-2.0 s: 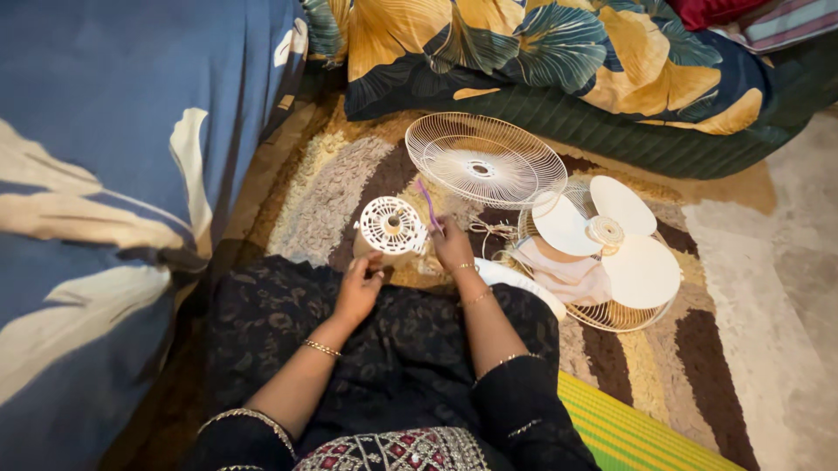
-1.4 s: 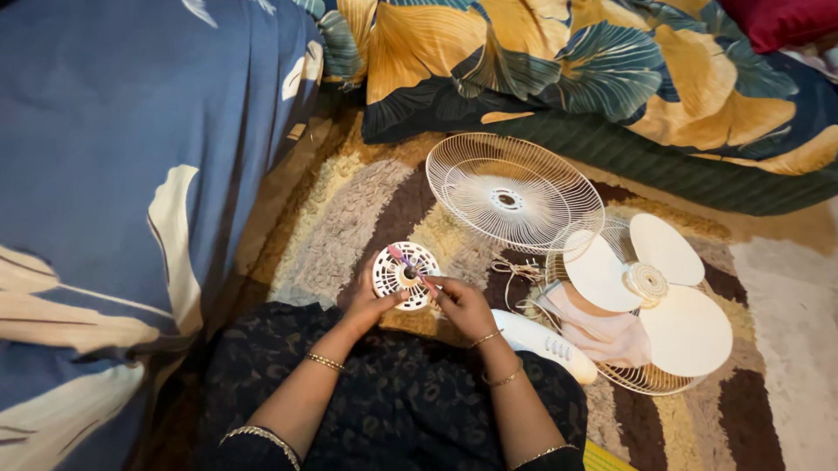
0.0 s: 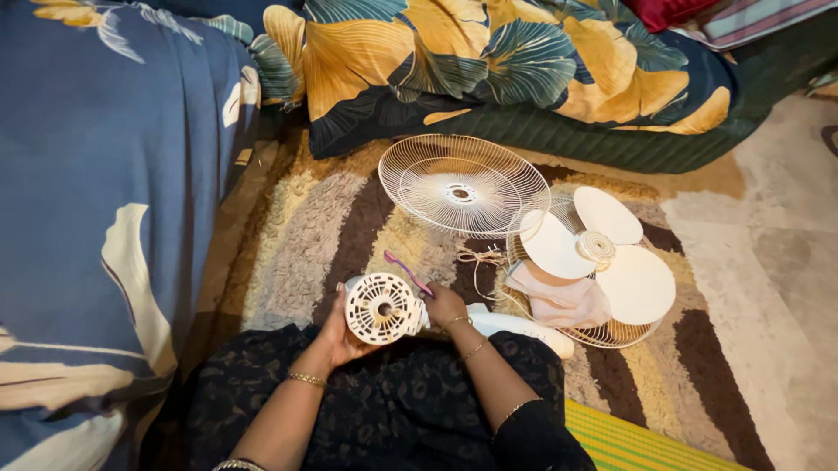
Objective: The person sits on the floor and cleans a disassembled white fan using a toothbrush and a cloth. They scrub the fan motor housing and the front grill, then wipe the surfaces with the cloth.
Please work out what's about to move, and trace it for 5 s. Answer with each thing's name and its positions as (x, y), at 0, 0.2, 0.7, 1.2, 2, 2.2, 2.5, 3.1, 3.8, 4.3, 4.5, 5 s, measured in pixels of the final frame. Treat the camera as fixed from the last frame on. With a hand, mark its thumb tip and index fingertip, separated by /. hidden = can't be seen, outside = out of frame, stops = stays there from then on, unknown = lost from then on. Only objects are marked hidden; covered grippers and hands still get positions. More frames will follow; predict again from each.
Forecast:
white fan motor housing with stand: (384, 309) (388, 311) (398, 289) (407, 308) (392, 312) (396, 315) (395, 311) (398, 306) (398, 311) (399, 303) (400, 301) (373, 291)
purple toothbrush: (410, 275) (424, 263) (469, 259) (479, 266) (477, 241) (444, 226) (444, 226) (583, 210) (489, 249) (529, 277) (515, 267) (474, 327)
white wire fan grill with center hole: (462, 186) (462, 186) (462, 186) (462, 186) (462, 186) (462, 185) (459, 189) (444, 152) (418, 205) (424, 202) stops
left hand: (337, 288)/(374, 300) (346, 286)/(383, 301) (358, 280)/(387, 282) (382, 298)/(396, 286) (364, 296)/(385, 301) (372, 298)/(392, 308) (370, 295)/(392, 305) (374, 288)/(394, 295) (374, 295)/(394, 304) (373, 285)/(391, 291) (371, 282)/(390, 288) (340, 278)/(358, 274)
right hand: (421, 295)/(426, 294) (433, 291)/(435, 282) (459, 286)/(464, 272) (461, 298)/(459, 287) (476, 272)/(478, 258) (460, 254)/(468, 226) (454, 246)/(459, 244) (550, 221)/(544, 222) (469, 262)/(471, 269) (500, 276)/(531, 285) (482, 279)/(510, 279) (457, 315)/(450, 313)

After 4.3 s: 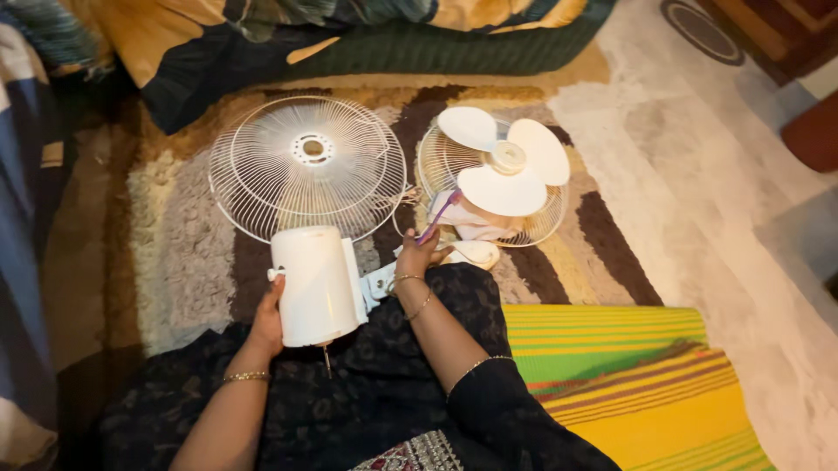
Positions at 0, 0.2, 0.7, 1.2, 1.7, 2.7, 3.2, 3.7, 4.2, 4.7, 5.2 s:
white fan motor housing with stand: (316, 285) (316, 284) (282, 284) (264, 315) (255, 304) (283, 298) (273, 284) (280, 301) (274, 302) (254, 299) (251, 305)
purple toothbrush: (439, 217) (423, 211) (400, 282) (377, 278) (336, 219) (346, 215) (360, 210) (401, 209) (373, 213) (305, 242) (393, 208)
white wire fan grill with center hole: (309, 165) (309, 165) (309, 165) (309, 165) (309, 165) (309, 165) (309, 165) (303, 180) (279, 178) (235, 197) (236, 196)
left hand: (279, 278)/(303, 276) (275, 275)/(300, 274) (233, 284)/(256, 272) (218, 339)/(229, 294) (273, 339)/(207, 292) (291, 342)/(251, 294) (249, 265)/(209, 258) (283, 307)/(226, 283) (276, 305)/(216, 285) (241, 291)/(180, 275) (235, 310)/(181, 290)
right hand: (412, 225)/(443, 224) (395, 233)/(421, 224) (380, 277)/(372, 277) (348, 286)/(333, 276) (320, 270)/(324, 270) (316, 251)/(313, 250) (333, 238)/(330, 228) (375, 218)/(373, 219) (343, 229)/(344, 227) (298, 257)/(298, 248) (372, 202)/(365, 200)

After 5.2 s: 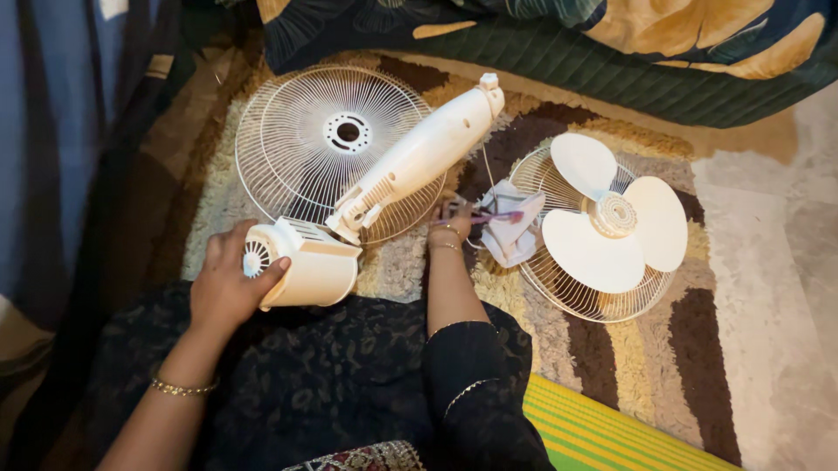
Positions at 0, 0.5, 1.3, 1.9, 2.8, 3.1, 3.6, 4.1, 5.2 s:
white fan motor housing with stand: (305, 264) (289, 271) (324, 266) (364, 282) (351, 257) (335, 248) (346, 248) (338, 252) (324, 261)
purple toothbrush: (490, 217) (437, 153) (417, 150) (388, 195) (400, 220) (400, 213) (395, 218) (398, 219) (338, 256)
left hand: (288, 264)/(252, 223) (254, 262)/(223, 244) (328, 290)/(293, 236) (372, 305)/(332, 245) (354, 279)/(306, 245) (337, 267)/(307, 237) (347, 263)/(314, 229) (340, 272)/(317, 218) (327, 301)/(286, 227)
right hand: (470, 203)/(465, 197) (408, 172)/(411, 157) (405, 180)/(405, 176) (404, 223)/(398, 208) (406, 234)/(405, 229) (408, 228)/(409, 228) (408, 232)/(412, 239) (417, 238)/(414, 237) (363, 295)/(360, 276)

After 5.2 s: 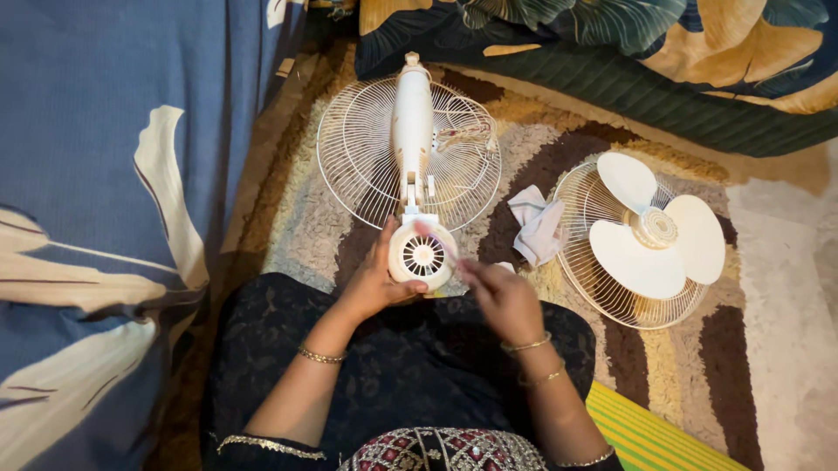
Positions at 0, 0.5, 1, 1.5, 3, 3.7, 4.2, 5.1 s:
white fan motor housing with stand: (422, 251) (418, 252) (421, 251) (415, 251) (380, 248) stops
purple toothbrush: (441, 246) (432, 261) (427, 271) (459, 268) (419, 252) (404, 262) (401, 283) (392, 287)
left hand: (423, 287)/(389, 218) (424, 300)/(388, 220) (423, 301)/(394, 221) (416, 297)/(389, 224) (348, 232)/(344, 220) stops
right hand: (463, 282)/(459, 265) (461, 290)/(456, 273) (461, 301)/(457, 283) (480, 299)/(478, 282) (432, 286)/(432, 272) (418, 295)/(419, 276) (404, 309)/(404, 301) (386, 304)/(379, 302)

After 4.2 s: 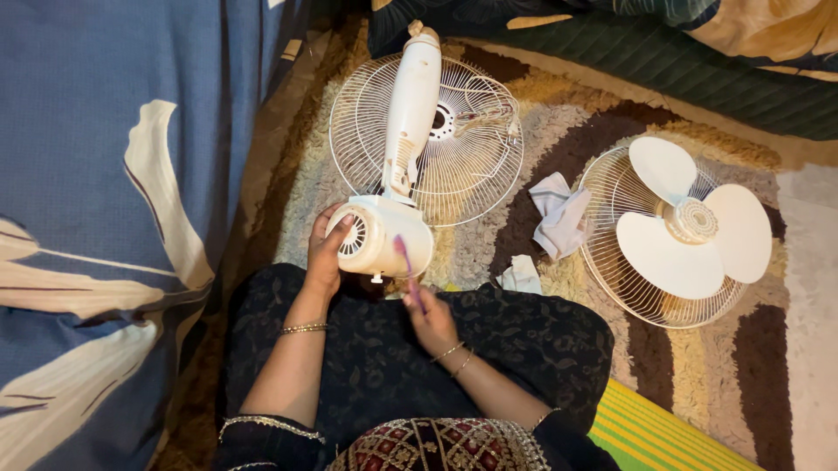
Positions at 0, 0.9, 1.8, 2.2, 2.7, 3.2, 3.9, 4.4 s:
white fan motor housing with stand: (384, 235) (385, 236) (388, 239) (388, 239) (395, 238) (409, 248) (427, 243) (441, 236)
purple toothbrush: (409, 271) (397, 276) (436, 269) (437, 267) (442, 264) (461, 247) (412, 281) (409, 221)
left hand: (349, 219)/(346, 206) (354, 221)/(349, 209) (363, 225)/(354, 207) (364, 229)/(354, 208) (379, 255)/(363, 205) (401, 282)/(397, 223) (408, 263)/(422, 268) (404, 236)/(409, 231)
right hand: (410, 298)/(412, 289) (390, 294)/(384, 291) (423, 285)/(423, 286) (423, 288)/(426, 287) (430, 289)/(430, 293) (448, 271)/(444, 279) (425, 257)/(439, 259) (468, 210)/(470, 197)

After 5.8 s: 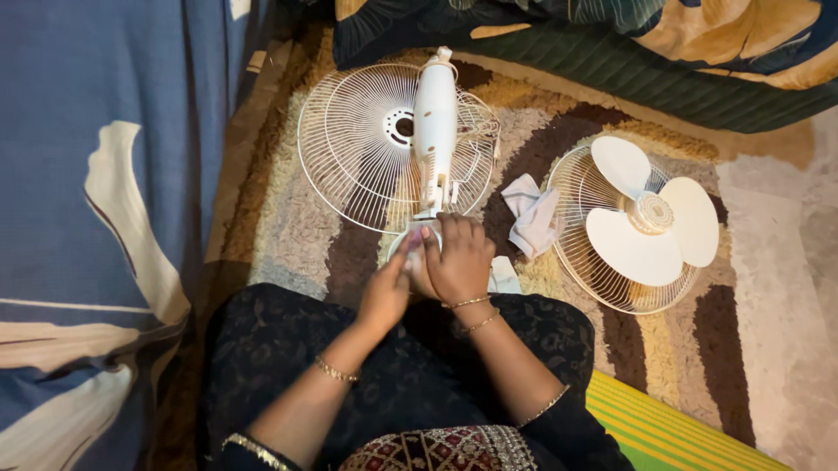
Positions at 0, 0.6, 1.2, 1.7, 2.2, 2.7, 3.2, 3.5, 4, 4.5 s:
white fan motor housing with stand: (427, 251) (424, 261) (422, 267) (428, 272) (413, 272) (396, 273) (401, 271) (413, 268) (423, 261) (419, 262)
purple toothbrush: (409, 245) (413, 244) (394, 237) (417, 252) (388, 248) (384, 232) (375, 222) (395, 235) stops
left hand: (404, 271)/(410, 235) (397, 267)/(413, 233) (388, 262)/(389, 241) (411, 264)/(423, 241) (387, 261)/(395, 241) (373, 253)/(376, 230) (372, 241)/(376, 214) (387, 251)/(397, 225) (386, 253)/(396, 226) (371, 260)/(392, 222)
right hand: (428, 233)/(440, 215) (426, 248)/(440, 225) (430, 259)/(444, 234) (436, 260)/(446, 236) (417, 271)/(423, 254) (388, 262)/(397, 247) (388, 287)/(408, 237) (409, 271)/(427, 235) (434, 255)/(444, 227) (437, 254)/(439, 227)

